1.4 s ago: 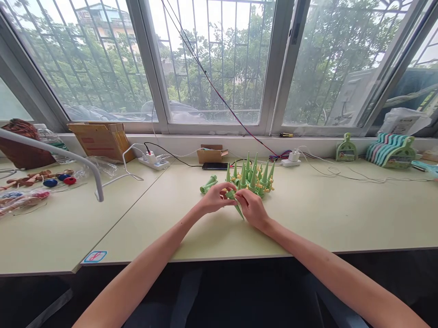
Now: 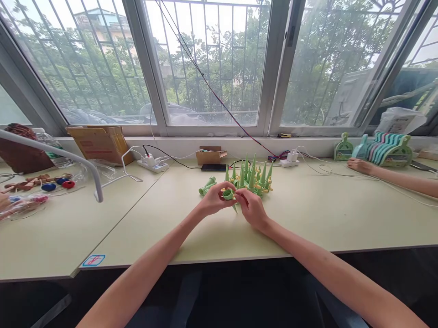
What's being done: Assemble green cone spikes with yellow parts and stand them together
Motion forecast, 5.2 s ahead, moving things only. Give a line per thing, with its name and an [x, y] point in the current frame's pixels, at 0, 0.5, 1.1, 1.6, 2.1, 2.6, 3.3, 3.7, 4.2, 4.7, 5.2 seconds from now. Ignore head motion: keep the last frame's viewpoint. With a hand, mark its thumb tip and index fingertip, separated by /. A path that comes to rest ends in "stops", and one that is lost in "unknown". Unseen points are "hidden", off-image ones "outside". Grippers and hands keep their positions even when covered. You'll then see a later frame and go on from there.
left hand: [237, 201]/[235, 194] [226, 178]/[232, 188] [231, 182]/[233, 205] [233, 188]/[233, 191] [237, 199]/[234, 184] [237, 197]/[233, 175] [233, 184]/[231, 195] [235, 192]/[234, 192] [237, 202]/[233, 193] [231, 183]/[230, 187] [230, 183]/[230, 208]

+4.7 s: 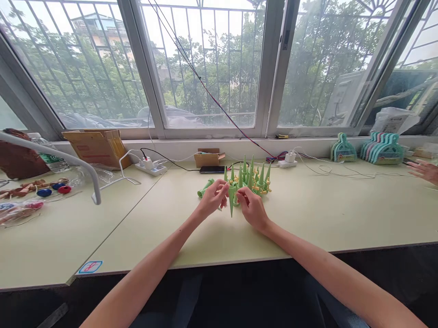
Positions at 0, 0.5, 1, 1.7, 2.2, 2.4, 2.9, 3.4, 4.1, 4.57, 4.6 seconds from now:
left hand: [230, 185]/[229, 190] [228, 185]/[229, 211] [227, 186]/[231, 209] [230, 195]/[234, 204] [234, 202]/[232, 205] [235, 204]/[233, 202] [234, 204]/[237, 197] [226, 182]/[233, 189] [233, 192]/[235, 200] [237, 201]/[236, 195] [237, 201]/[236, 195]

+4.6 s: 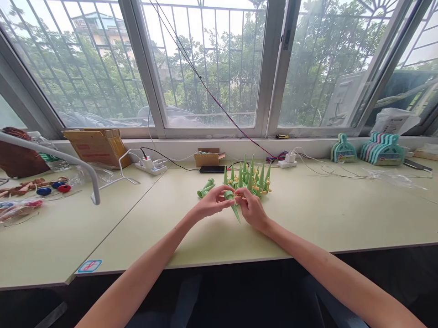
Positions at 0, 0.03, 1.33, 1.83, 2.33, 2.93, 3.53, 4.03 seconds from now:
green cone spike: [234, 206] [234, 206] [229, 196] [230, 197] [229, 196] [229, 196] [231, 200] [231, 196]
left hand: [236, 201]/[236, 195] [236, 201]/[236, 195] [235, 200]/[235, 192] [223, 180]/[230, 186] [229, 185]/[233, 197] [229, 186]/[236, 192] [233, 193]/[232, 190] [236, 199]/[233, 187]

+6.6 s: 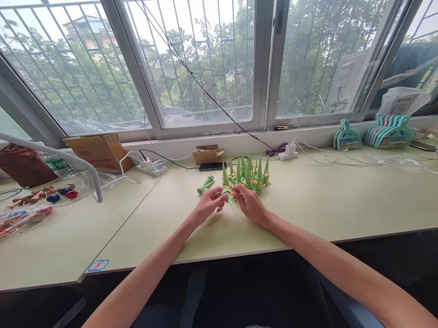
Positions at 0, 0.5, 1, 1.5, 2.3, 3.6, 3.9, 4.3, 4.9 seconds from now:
green cone spike: [230, 200] [230, 198] [226, 194] [227, 191] [229, 197] [230, 189] [229, 191] [231, 197] [229, 193]
left hand: [229, 195]/[229, 197] [233, 200]/[229, 192] [231, 198]/[228, 190] [221, 184]/[225, 212] [227, 192]/[228, 209] [228, 189]/[230, 201] [228, 189]/[232, 204] [230, 194]/[230, 207] [233, 198]/[233, 196]

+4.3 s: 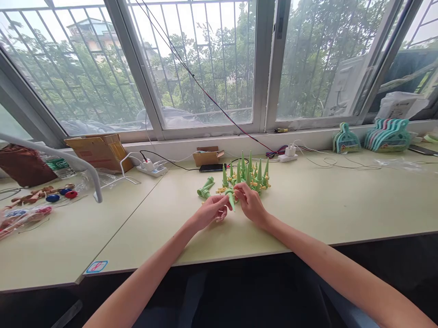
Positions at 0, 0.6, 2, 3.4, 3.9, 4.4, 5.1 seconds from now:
left hand: [230, 196]/[230, 209] [233, 200]/[233, 198] [230, 196]/[230, 202] [229, 191]/[230, 209] [232, 197]/[230, 205] [235, 201]/[233, 196] [231, 194]/[233, 191]

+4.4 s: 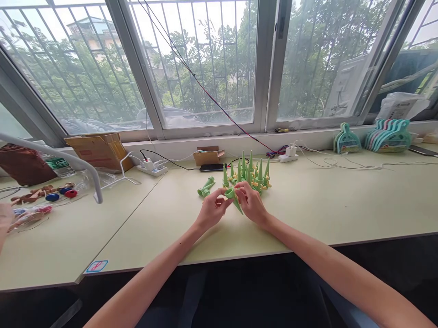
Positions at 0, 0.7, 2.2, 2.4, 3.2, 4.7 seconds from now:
green cone spike: [235, 200] [231, 203] [230, 207] [230, 207] [230, 207] [231, 200]
left hand: [235, 200]/[233, 196] [232, 194]/[233, 191] [234, 196]/[237, 192] [234, 196]/[238, 193] [235, 196]/[237, 193] [227, 206]/[233, 197]
right hand: [236, 191]/[235, 190] [234, 194]/[234, 195] [231, 198]/[231, 200] [232, 198]/[233, 202] [231, 198]/[233, 202] [236, 193]/[237, 199]

